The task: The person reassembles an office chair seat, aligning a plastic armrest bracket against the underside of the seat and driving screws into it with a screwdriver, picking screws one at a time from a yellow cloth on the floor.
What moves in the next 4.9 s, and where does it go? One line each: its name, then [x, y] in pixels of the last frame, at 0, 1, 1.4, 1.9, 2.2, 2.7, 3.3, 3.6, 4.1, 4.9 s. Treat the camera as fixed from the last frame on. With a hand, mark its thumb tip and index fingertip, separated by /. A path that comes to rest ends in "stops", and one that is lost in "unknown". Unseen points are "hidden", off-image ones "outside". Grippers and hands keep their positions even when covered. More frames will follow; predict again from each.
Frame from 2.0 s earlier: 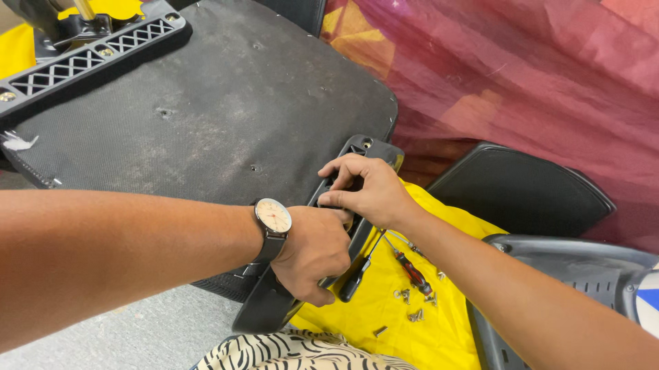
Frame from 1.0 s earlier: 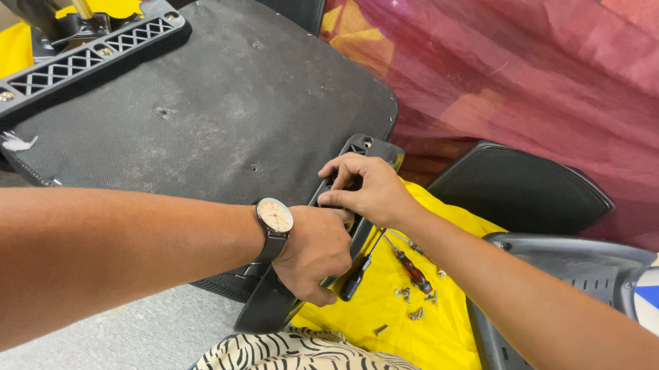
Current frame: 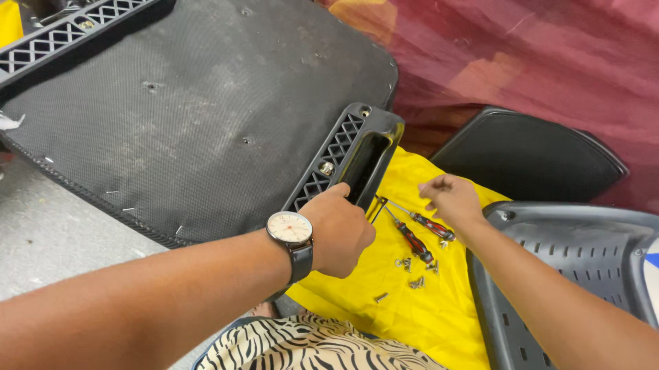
red and black screwdriver: [412, 239] [516, 173] [513, 159] [475, 156] [483, 164] [492, 161] [452, 138] [469, 143] [472, 143] [479, 180]
silver screw: [325, 168] [325, 168] [325, 168] [325, 168] [325, 168] [331, 168] [330, 166] [334, 168] [334, 169] [342, 179]
left hand: [342, 255]/[338, 250] [377, 235]/[366, 234] [344, 187]/[352, 202] [331, 187]/[342, 196] [321, 184]/[328, 186] [310, 173]/[317, 193] [312, 170]/[317, 198] [312, 168]/[317, 200] stops
right hand: [420, 186]/[424, 191] [500, 139]/[496, 132] [471, 78]/[476, 55] [433, 90]/[440, 61] [433, 94]/[442, 68] [436, 96]/[447, 70] [392, 75]/[417, 54] [415, 71]/[417, 54] [408, 88]/[417, 74] [416, 113]/[406, 67]

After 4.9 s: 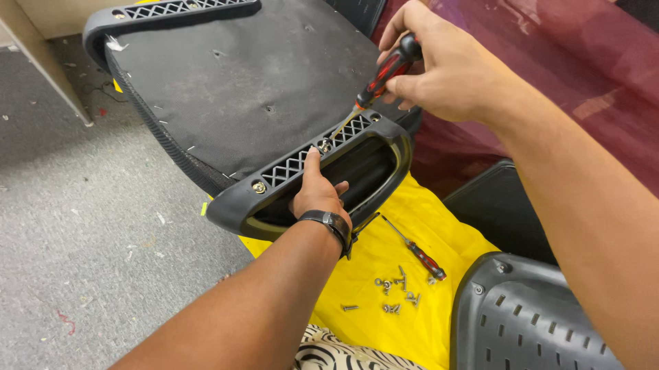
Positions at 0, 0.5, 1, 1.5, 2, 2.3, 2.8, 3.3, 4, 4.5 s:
red and black screwdriver: [379, 84] [367, 91] [433, 165] [406, 229] [382, 235] stops
large black-handled screwdriver: hidden hidden hidden hidden hidden [371, 229] [477, 87] [412, 67] [389, 69] [386, 63]
left hand: [310, 147]/[315, 184] [308, 147]/[314, 183] [311, 144]/[316, 184] [312, 146]/[320, 176] [314, 148]/[325, 175] [315, 147]/[321, 171] [323, 147]/[322, 168] [316, 141]/[317, 174] stops
right hand: [381, 80]/[380, 43] [365, 76]/[377, 67] [459, 170]/[446, 170] [407, 248]/[419, 241] [352, 267]/[342, 258] [376, 243]/[365, 227] [489, 86]/[517, 58] [434, 45]/[440, 31] [401, 67]/[407, 27] [396, 65]/[398, 31]

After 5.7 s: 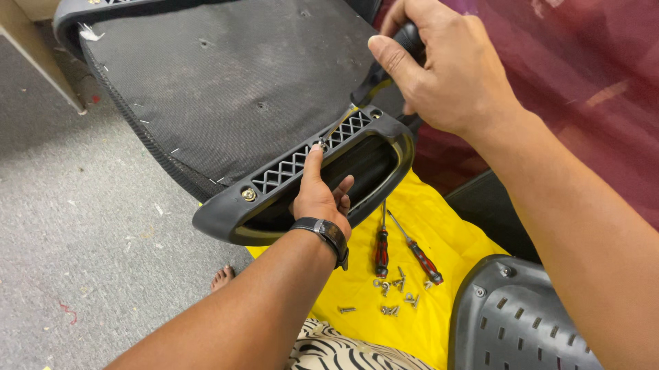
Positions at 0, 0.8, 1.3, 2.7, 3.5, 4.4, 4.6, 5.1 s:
large black-handled screwdriver: [376, 80] [378, 83] [365, 95] [399, 80] [409, 82] [395, 87] [389, 83] [370, 81]
right hand: [372, 44]/[388, 39] [379, 49]/[401, 48] [348, 75]/[391, 55] [408, 70]/[420, 49] [421, 65]/[431, 41] [405, 81]/[408, 45] [391, 79]/[394, 46] [373, 64]/[398, 51]

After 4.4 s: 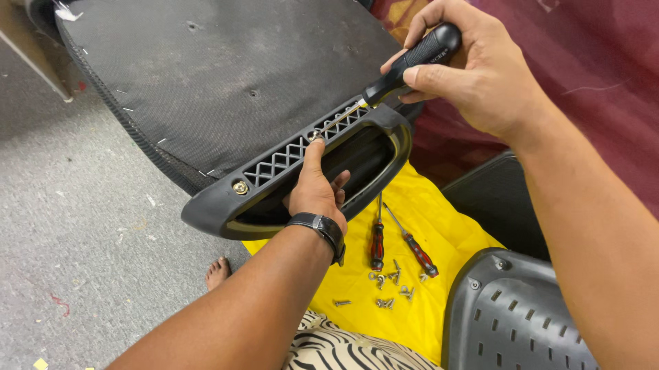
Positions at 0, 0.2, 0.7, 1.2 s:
large black-handled screwdriver: [396, 78] [390, 74] [370, 71] [366, 61]
right hand: [406, 72]/[410, 33] [392, 69]/[396, 34] [373, 53]/[400, 40] [351, 44]/[380, 5]

